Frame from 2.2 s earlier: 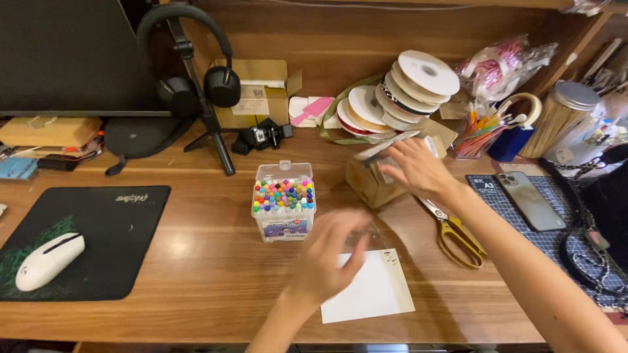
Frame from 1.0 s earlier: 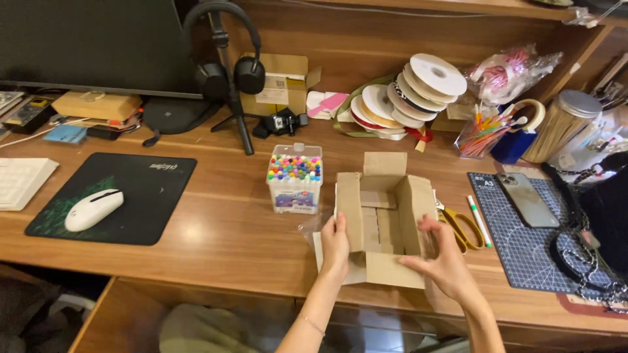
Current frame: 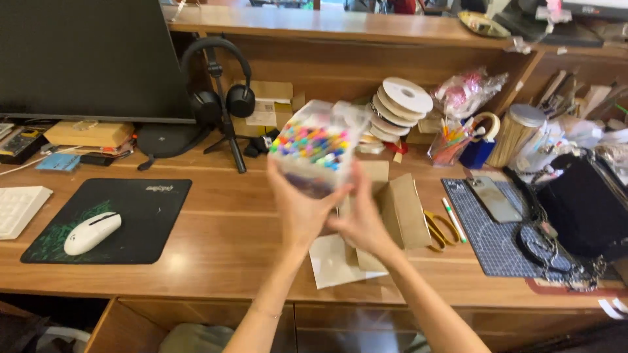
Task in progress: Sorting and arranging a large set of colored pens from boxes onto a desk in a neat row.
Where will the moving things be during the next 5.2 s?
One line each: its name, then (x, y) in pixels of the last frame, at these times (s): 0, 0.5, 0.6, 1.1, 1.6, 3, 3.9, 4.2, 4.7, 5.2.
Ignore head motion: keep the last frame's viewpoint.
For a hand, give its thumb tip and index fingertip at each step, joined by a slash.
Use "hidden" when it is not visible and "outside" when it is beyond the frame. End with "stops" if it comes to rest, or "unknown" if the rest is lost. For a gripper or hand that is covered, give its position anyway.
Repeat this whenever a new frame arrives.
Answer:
open cardboard box: (391, 216) (377, 229) (383, 234) (377, 216) (381, 211) stops
clear plastic marker case: (314, 152) (408, 190) (400, 192) (430, 131) (295, 225) (269, 158) stops
bunch of five white markers: hidden hidden hidden hidden hidden (350, 251) (279, 188) (277, 188) (268, 190) (271, 181)
left hand: (351, 190)/(272, 153) (355, 167)/(348, 164) (346, 176)/(344, 170) (331, 172)/(323, 162) (284, 233)/(274, 211) (294, 208)/(289, 187) (265, 195)/(256, 175) (276, 185)/(275, 173) (260, 182)/(261, 167) (273, 173)/(271, 163)
right hand: (317, 221)/(354, 161) (425, 205)/(404, 192) (412, 200)/(395, 196) (451, 146)/(424, 129) (339, 265)/(333, 223) (344, 272)/(337, 287) (267, 200)/(256, 209) (277, 204)/(269, 212) (265, 203)/(255, 212) (266, 192)/(257, 201)

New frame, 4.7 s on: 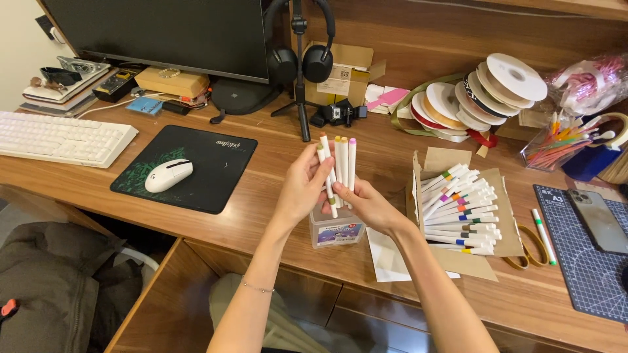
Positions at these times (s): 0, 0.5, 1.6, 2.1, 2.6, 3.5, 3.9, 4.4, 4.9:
bunch of five white markers: (339, 170) (345, 160) (353, 203) (337, 199) (310, 205) (304, 193) (303, 191) (304, 195) (303, 196)
left hand: (334, 161)/(336, 143) (351, 153)/(349, 141) (352, 199)/(354, 210) (330, 191)/(324, 200) (300, 194)/(297, 205) (302, 178)/(302, 175) (302, 192)/(299, 183) (297, 189)/(293, 181) (284, 187)/(277, 182)
right hand: (334, 183)/(321, 190) (337, 171)/(325, 179) (350, 207)/(341, 217) (363, 208)/(365, 211) (321, 215)/(334, 198) (308, 196)/(314, 196) (310, 202)/(312, 197) (318, 205)/(319, 192) (466, 201)/(461, 190)

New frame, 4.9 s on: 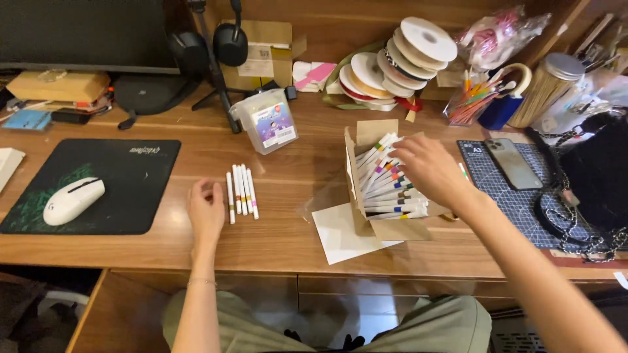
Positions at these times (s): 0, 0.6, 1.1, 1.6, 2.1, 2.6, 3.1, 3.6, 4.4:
pair of pink and purple banded markers: hidden (398, 145) (278, 182) (281, 164) (265, 189) (257, 194) stops
pair of white markers: hidden hidden hidden hidden hidden hidden hidden (391, 142) (274, 191)
left hand: (218, 185)/(209, 181) (208, 186)/(204, 180) (219, 185)/(215, 180) (231, 198)/(228, 187) (268, 192)/(229, 173) (251, 184)/(225, 176) (228, 184)/(216, 174) (236, 184)/(227, 172) (253, 186)/(230, 178)
right hand: (399, 166)/(392, 157) (431, 137)/(427, 140) (288, 201)/(291, 203) (301, 185)/(299, 176) (269, 204)/(268, 197) (395, 158)/(392, 153) (383, 168)/(380, 159) (392, 141)/(390, 134) (278, 209)/(269, 205)

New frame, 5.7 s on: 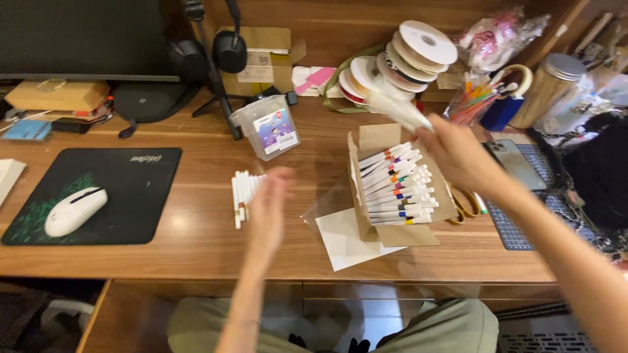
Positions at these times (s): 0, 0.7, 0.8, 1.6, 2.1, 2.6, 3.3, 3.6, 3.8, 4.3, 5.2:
bunch of green-toned white markers: (400, 110) (216, 197) (219, 194) (220, 195) (218, 208) (217, 194) (223, 198) stops
bunch of orange and black banded markers: hidden hidden hidden hidden (337, 173) (292, 181) (289, 187) stops
small bunch of white markers: hidden hidden hidden hidden hidden hidden hidden (396, 151) (388, 147) (316, 186) (315, 197)
left hand: (277, 179)/(287, 169) (228, 197)/(206, 197) (235, 191)/(211, 196) (225, 190)/(211, 192) (318, 176)/(326, 162) (244, 193)/(217, 189) (234, 190)/(221, 176) (238, 188)/(232, 175) (250, 184)/(243, 171) (272, 208)/(272, 196) (267, 214)/(276, 200)
right hand: (413, 135)/(423, 141) (400, 170)/(397, 166) (395, 175)/(391, 168) (392, 166)/(391, 168) (336, 185)/(336, 203) (289, 196)/(298, 191) (386, 173)/(385, 173) (423, 164)/(416, 160) (390, 156)/(386, 180) (318, 201)/(327, 193) (399, 173)/(395, 171)

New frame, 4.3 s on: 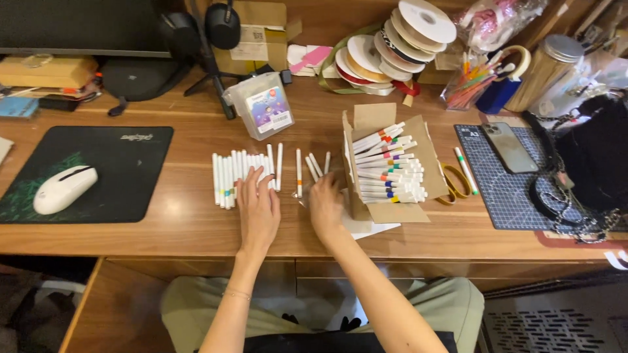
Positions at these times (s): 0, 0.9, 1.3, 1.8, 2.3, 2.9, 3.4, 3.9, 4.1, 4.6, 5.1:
few dark-banded white markers: hidden hidden hidden (316, 178) (270, 166) (279, 179) (279, 179) hidden hidden hidden hidden
bunch of blue and pink banded markers: hidden hidden hidden hidden hidden hidden (366, 174) (342, 195) (313, 202) (292, 173) (273, 164)
left hand: (272, 191)/(272, 179) (267, 197)/(276, 183) (277, 191)/(286, 175) (322, 172)/(351, 181) (270, 174)/(266, 166) (331, 179)/(326, 176) (333, 183)/(337, 172) (358, 209)/(373, 180) (314, 193)/(339, 180) (285, 178)/(297, 163) (259, 178)/(276, 167)
right hand: (317, 185)/(327, 177) (401, 158)/(396, 156) (389, 165)/(386, 160) (326, 217)/(318, 217) (372, 171)/(377, 165) (372, 174)/(366, 170) (360, 154)/(366, 164) (349, 224)/(335, 212) (328, 220)/(309, 212) (309, 188)/(301, 195) (280, 192)/(282, 176)

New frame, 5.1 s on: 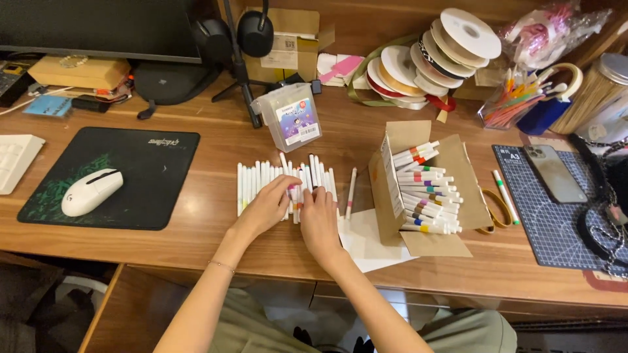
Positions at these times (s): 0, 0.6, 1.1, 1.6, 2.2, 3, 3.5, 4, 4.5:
bunch of green-toned white markers: (244, 188) (244, 188) (244, 188) (244, 188) (244, 188) (230, 177) (191, 170) (196, 174) (196, 174)
bunch of blue and pink banded markers: (299, 180) (302, 195) (302, 195) (302, 195) (302, 195) hidden hidden hidden hidden
handful of white markers: hidden hidden hidden (424, 180) (452, 163) (332, 202) (334, 202) (335, 193) (337, 196)
left hand: (285, 194)/(303, 184) (265, 200)/(239, 184) (280, 198)/(257, 182) (266, 204)/(263, 188) (250, 209)/(245, 196) (237, 184)/(228, 175) (202, 174)/(180, 166) (262, 188)/(260, 180) (210, 183)/(203, 173)
right hand: (304, 209)/(307, 192) (344, 208)/(346, 197) (437, 195)/(438, 186) (409, 189)/(409, 186) (449, 175)/(455, 193) (335, 219)/(337, 227) (335, 218)/(334, 226) (338, 206)/(336, 213) (340, 208)/(337, 216)

